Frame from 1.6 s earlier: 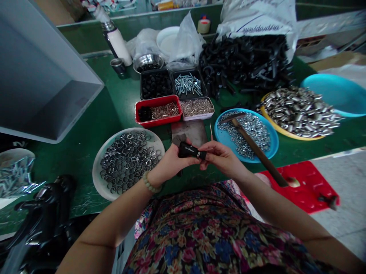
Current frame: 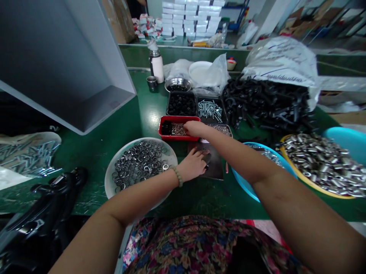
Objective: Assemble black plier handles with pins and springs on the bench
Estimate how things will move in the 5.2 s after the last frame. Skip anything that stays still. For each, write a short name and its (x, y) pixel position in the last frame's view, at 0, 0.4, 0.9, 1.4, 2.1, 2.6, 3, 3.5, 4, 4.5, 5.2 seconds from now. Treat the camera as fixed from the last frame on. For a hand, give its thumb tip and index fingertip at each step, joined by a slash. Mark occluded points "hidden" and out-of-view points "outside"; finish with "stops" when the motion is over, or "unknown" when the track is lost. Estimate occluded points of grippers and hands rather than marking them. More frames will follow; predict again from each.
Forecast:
wooden-handled hammer: (273, 184) (273, 184) (273, 184) (273, 184) (234, 159) (279, 175) (290, 176) stops
shiny metal sleeve: hidden hidden hidden hidden hidden hidden hidden (273, 147) (223, 154) (214, 154) (204, 146)
left hand: (205, 168)/(207, 160) (205, 168)/(208, 162) (205, 169)/(206, 151) (205, 168)/(206, 154) (205, 168)/(204, 153) (209, 155)/(213, 155) (215, 147)/(210, 144) (221, 157)/(211, 145) (220, 158)/(209, 143) (221, 162)/(215, 140) (220, 153)/(218, 149)
right hand: (187, 131)/(186, 132) (183, 131)/(180, 130) (205, 139)/(202, 139) (207, 155)/(208, 156) (231, 165)/(225, 153) (260, 167)/(260, 159) (325, 153)/(327, 152) (279, 148)/(282, 146) (232, 155)/(228, 153) (227, 158)/(226, 155) (249, 108)/(251, 107)

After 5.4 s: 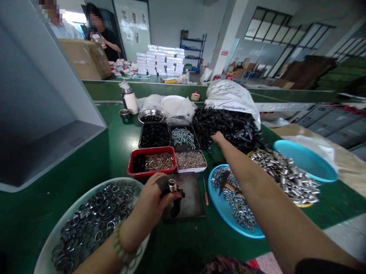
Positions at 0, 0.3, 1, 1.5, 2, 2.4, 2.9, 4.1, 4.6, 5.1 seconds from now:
black plier handle: (176, 200) (175, 208) (172, 238) (166, 201) (172, 206) (172, 206) (172, 206) (180, 203) stops
black plier handle: hidden (219, 161) (220, 236) (185, 190) (174, 189) (174, 189) (174, 189) (185, 187) stops
wooden-handled hammer: (233, 189) (233, 189) (233, 189) (233, 189) (233, 189) (233, 189) (233, 189) (233, 189) (250, 206) (214, 203)
shiny metal sleeve: (173, 186) (175, 182) (186, 200) (178, 191) (186, 195) stops
left hand: (179, 191)/(177, 188) (177, 190)/(174, 195) (190, 213)/(180, 216) (176, 208)/(176, 196) (156, 162)/(154, 160) (161, 160)/(161, 160) (160, 157)/(162, 156) (177, 194)/(177, 193) (177, 192)/(176, 192) (175, 206)/(177, 196)
right hand: (209, 129)/(211, 130) (223, 147)/(220, 147) (191, 198)/(196, 212) (179, 168)/(175, 175) (168, 160)/(168, 160) (168, 160)/(168, 159) (167, 159)/(166, 156) (189, 188)/(190, 189) (227, 191)/(228, 183) (212, 198)/(206, 189)

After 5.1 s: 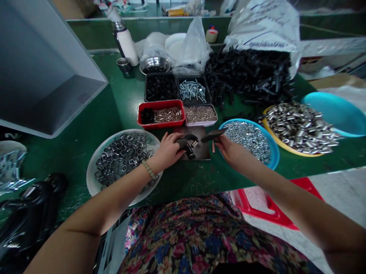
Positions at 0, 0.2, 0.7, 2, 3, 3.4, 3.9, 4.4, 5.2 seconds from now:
black plier handle: (188, 151) (189, 151) (188, 151) (187, 148) (190, 146) (191, 148) (186, 143) (185, 144) (183, 143)
black plier handle: (192, 139) (192, 138) (191, 139) (199, 155) (198, 157) (198, 156) stops
wooden-handled hammer: (223, 145) (215, 142) (240, 143) (251, 145) (251, 145) (251, 145) (251, 145) (251, 145) (226, 136)
left hand: (184, 151)/(186, 144) (182, 153)/(185, 144) (183, 156)/(184, 148) (198, 107)/(197, 108) (194, 143)/(191, 142) (193, 149)/(190, 151) (191, 154)/(194, 146) (191, 155)/(193, 149) (190, 155)/(189, 155)
right hand: (220, 144)/(215, 138) (210, 142)/(206, 138) (231, 140)/(230, 134) (204, 135)/(203, 136) (201, 136)/(199, 137) (203, 136)/(201, 137) (200, 137)/(200, 137) (201, 138)/(197, 137) (220, 145)/(215, 132)

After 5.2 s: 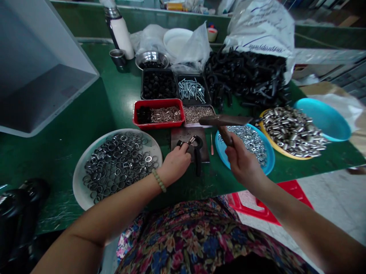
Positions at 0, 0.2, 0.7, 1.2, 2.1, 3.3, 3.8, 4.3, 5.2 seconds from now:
black plier handle: (181, 145) (181, 145) (183, 146) (181, 145) (182, 146) (181, 146) (182, 146) (183, 145) (192, 147)
wooden-handled hammer: (228, 140) (221, 139) (221, 145) (246, 146) (250, 153) stops
thin pink-handled pick tool: (212, 145) (212, 145) (212, 145) (212, 145) hidden hidden (201, 144) (200, 140) (202, 143)
left hand: (189, 158)/(187, 157) (187, 158)/(187, 158) (189, 158)/(185, 156) (190, 160)/(187, 158) (189, 159)/(186, 156) (189, 158)/(185, 158) (190, 158)/(187, 155) (189, 157)/(187, 153) (197, 110)/(196, 109)
right hand: (221, 149)/(216, 134) (220, 147)/(216, 133) (220, 151)/(214, 136) (243, 145)/(244, 133) (212, 143)/(210, 144) (212, 149)/(209, 148) (208, 141)/(208, 141) (202, 134)/(205, 137) (204, 140)/(201, 143)

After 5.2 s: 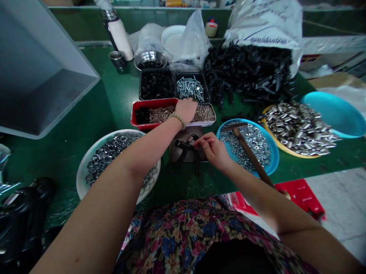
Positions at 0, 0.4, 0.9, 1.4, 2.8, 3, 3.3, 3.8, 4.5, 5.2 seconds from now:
black plier handle: (182, 149) (182, 149) (182, 149) (182, 149) (189, 146) (188, 146) (187, 146) (190, 146) (185, 152) (188, 144)
wooden-handled hammer: (251, 155) (251, 155) (251, 155) (251, 155) (252, 150) (249, 149) (246, 148) (247, 149) (247, 145) (247, 145)
thin pink-handled pick tool: (197, 142) (196, 143) (195, 143) hidden (211, 143) stops
left hand: (194, 109)/(193, 107) (191, 137)/(191, 136) (185, 167)/(189, 162) (187, 169)/(189, 168) (191, 147)/(188, 146) (191, 146)/(187, 146) (192, 146)/(186, 146) (189, 150)/(188, 150) (190, 141)/(188, 143) (192, 146)/(190, 145)
right hand: (199, 139)/(197, 143) (199, 140)/(198, 143) (200, 140)/(199, 143) (188, 157)/(188, 156) (232, 154)/(228, 150) (240, 151)/(238, 145) (243, 150)/(244, 142) (243, 149)/(245, 141) (245, 147)/(246, 137) (245, 147)/(246, 137)

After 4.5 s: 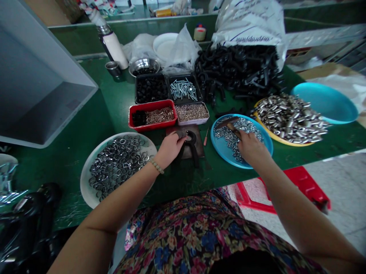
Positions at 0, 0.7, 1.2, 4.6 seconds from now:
black plier handle: (182, 148) (184, 142) (183, 143) hidden
black plier handle: (194, 150) (195, 149) (194, 150) (183, 160)
wooden-handled hammer: (240, 138) (240, 138) (240, 138) (257, 177)
left hand: (186, 138)/(185, 140) (188, 142)/(186, 142) (186, 147)/(184, 145) (162, 197)/(171, 183)
right hand: (239, 140)/(240, 131) (239, 140)/(240, 131) (236, 141)/(238, 130) (182, 175)/(185, 174)

